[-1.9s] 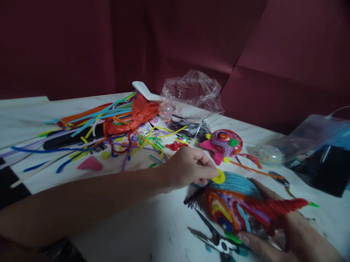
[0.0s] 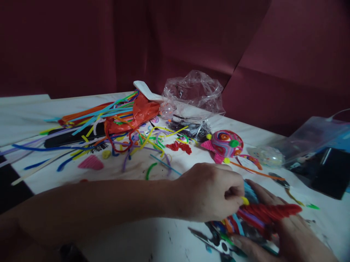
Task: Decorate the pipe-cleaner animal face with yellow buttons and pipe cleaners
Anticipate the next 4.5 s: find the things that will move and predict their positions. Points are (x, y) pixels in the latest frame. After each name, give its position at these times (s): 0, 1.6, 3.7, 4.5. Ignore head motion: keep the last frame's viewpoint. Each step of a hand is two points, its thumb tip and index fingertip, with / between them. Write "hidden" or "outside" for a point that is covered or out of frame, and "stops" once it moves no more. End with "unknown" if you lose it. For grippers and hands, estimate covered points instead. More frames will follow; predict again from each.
pipe-cleaner animal face with red horns: (246, 217) hidden (220, 182) (233, 158)
yellow button with black tassel: (245, 202) (245, 202) (198, 162) (209, 143)
left hand: (238, 199)/(237, 204) (241, 200)/(241, 202) (215, 201)/(195, 147) (228, 175)/(212, 130)

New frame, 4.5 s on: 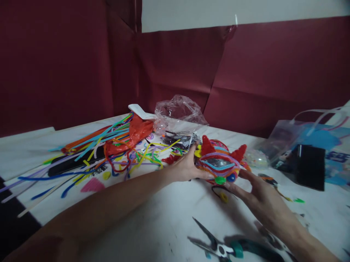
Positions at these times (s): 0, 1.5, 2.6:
left hand: (214, 179)/(198, 142) (209, 175)/(195, 145) (206, 171)/(193, 145)
right hand: (226, 180)/(227, 172) (228, 164)/(227, 175) (225, 162)/(223, 169)

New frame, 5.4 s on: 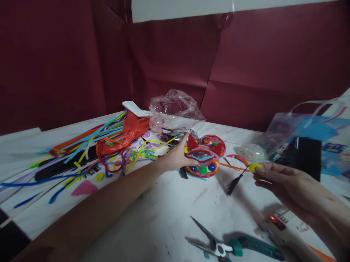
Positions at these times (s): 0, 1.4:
pipe-cleaner animal face with red horns: (202, 160) (208, 169)
left hand: (200, 165)/(188, 133) (206, 172)/(209, 152)

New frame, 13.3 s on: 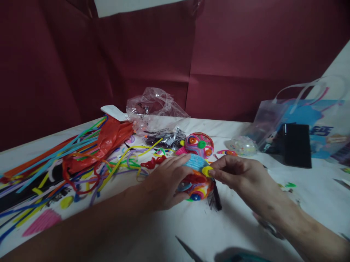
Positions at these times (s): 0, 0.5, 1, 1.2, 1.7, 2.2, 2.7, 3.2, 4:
left hand: (188, 195)/(193, 174) (188, 194)/(194, 172) (191, 194)/(194, 168) (192, 194)/(194, 169) (190, 194)/(194, 168) (193, 191)/(194, 167) (199, 175)/(192, 168) (198, 172)/(192, 168) (201, 173)/(191, 159)

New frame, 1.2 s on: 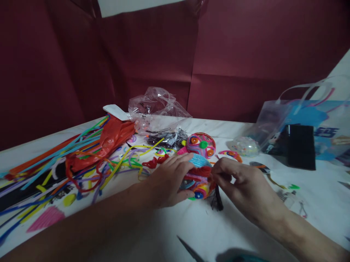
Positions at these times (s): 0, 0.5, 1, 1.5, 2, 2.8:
left hand: (194, 194)/(197, 169) (192, 194)/(196, 168) (195, 191)/(196, 167) (201, 175)/(194, 168) (200, 172)/(194, 168) (204, 173)/(193, 159)
right hand: (221, 173)/(218, 181) (220, 173)/(214, 179) (217, 172)/(210, 178) (217, 173)/(211, 178) (217, 173)/(210, 178) (208, 180)/(212, 154)

